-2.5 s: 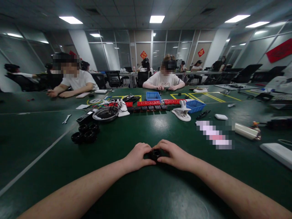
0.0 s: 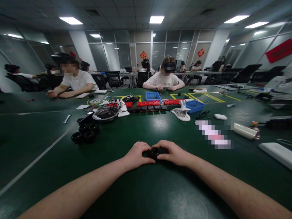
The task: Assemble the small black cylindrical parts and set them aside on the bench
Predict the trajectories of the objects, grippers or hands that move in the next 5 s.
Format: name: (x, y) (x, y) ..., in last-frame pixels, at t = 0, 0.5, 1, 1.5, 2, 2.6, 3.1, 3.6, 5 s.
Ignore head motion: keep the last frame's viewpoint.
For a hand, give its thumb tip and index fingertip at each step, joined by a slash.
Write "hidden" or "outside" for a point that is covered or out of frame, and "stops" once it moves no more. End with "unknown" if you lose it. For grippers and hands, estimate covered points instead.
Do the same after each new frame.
right hand: (158, 158)/(153, 149) (157, 166)/(154, 144) (153, 158)/(158, 151) (159, 161)/(151, 148) (153, 163)/(157, 150) (157, 161)/(154, 150) (159, 163)/(155, 141) (154, 157)/(159, 150) (152, 157)/(156, 152)

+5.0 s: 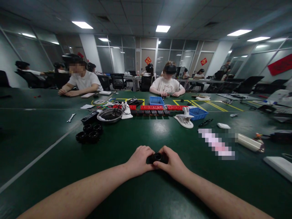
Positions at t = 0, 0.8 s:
right hand: (156, 163)/(160, 158) (159, 168)/(156, 147)

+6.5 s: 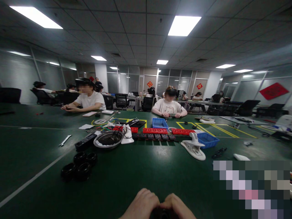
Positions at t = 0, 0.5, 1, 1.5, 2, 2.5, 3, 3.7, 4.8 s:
black cylindrical ring part: (161, 215) (161, 218) outside (165, 218) outside outside outside outside outside
black cylindrical insert part: (164, 214) (165, 218) (166, 215) (165, 214) (166, 215) (165, 216) outside (166, 215) (166, 214)
left hand: outside/(157, 216) outside/(160, 215) outside/(162, 211) outside/(160, 215) outside/(164, 212) outside/(160, 216) outside/(161, 215) outside/(160, 216) outside/(161, 210)

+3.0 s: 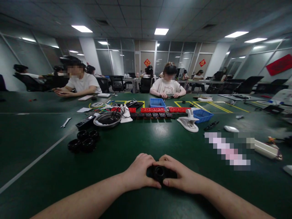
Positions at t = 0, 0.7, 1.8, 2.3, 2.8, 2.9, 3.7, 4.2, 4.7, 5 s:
left hand: (161, 189)/(157, 170) (162, 185)/(155, 170) (162, 191)/(157, 167) (161, 187)/(154, 169) (161, 189)/(157, 169) (162, 189)/(158, 168) (161, 188)/(156, 171) (161, 185)/(157, 168) (161, 182)/(155, 169) (160, 187)/(157, 169)
right hand: (165, 185)/(154, 166) (158, 178)/(165, 170) (158, 181)/(161, 163) (160, 177)/(160, 170) (166, 183)/(156, 159) (166, 182)/(158, 157) (159, 179)/(162, 170) (162, 179)/(159, 154) (159, 177)/(160, 168) (163, 177)/(154, 166)

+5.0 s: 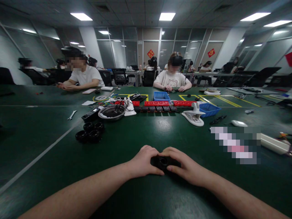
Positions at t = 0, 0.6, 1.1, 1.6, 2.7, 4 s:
black cylindrical ring part: (162, 163) (162, 161) (161, 163) (162, 162) (163, 165) (102, 162)
black cylindrical insert part: (163, 161) (163, 158) (163, 160) (163, 159) (165, 163) (172, 152)
left hand: (164, 177)/(161, 160) (166, 173)/(160, 157) (164, 174)/(158, 162) (165, 173)/(164, 157) (166, 180)/(165, 160) (110, 163)/(109, 155)
right hand: (168, 168)/(159, 157) (162, 169)/(166, 156) (165, 167)/(163, 159) (165, 174)/(162, 152) (168, 174)/(164, 151) (170, 156)/(168, 145)

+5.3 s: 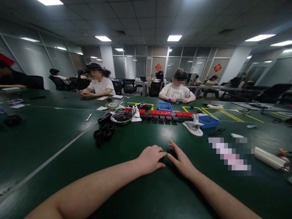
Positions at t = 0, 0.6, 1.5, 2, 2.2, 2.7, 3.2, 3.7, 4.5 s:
black cylindrical insert part: (163, 158) (98, 135) (95, 139) (97, 139) (98, 139) stops
black cylindrical two-piece assembly: (110, 129) (110, 129) (110, 129) (110, 129) (110, 129) (108, 127) (150, 138) (161, 149) (161, 150)
left hand: (165, 168)/(168, 155) (104, 137)/(101, 131) (101, 141)/(100, 136) (103, 141)/(97, 132) (105, 129)/(100, 126) (115, 129)/(110, 127) (154, 141)/(151, 137) (163, 155)/(168, 141) (162, 155)/(162, 147)
right hand: (169, 154)/(170, 141) (167, 156)/(165, 150) unknown

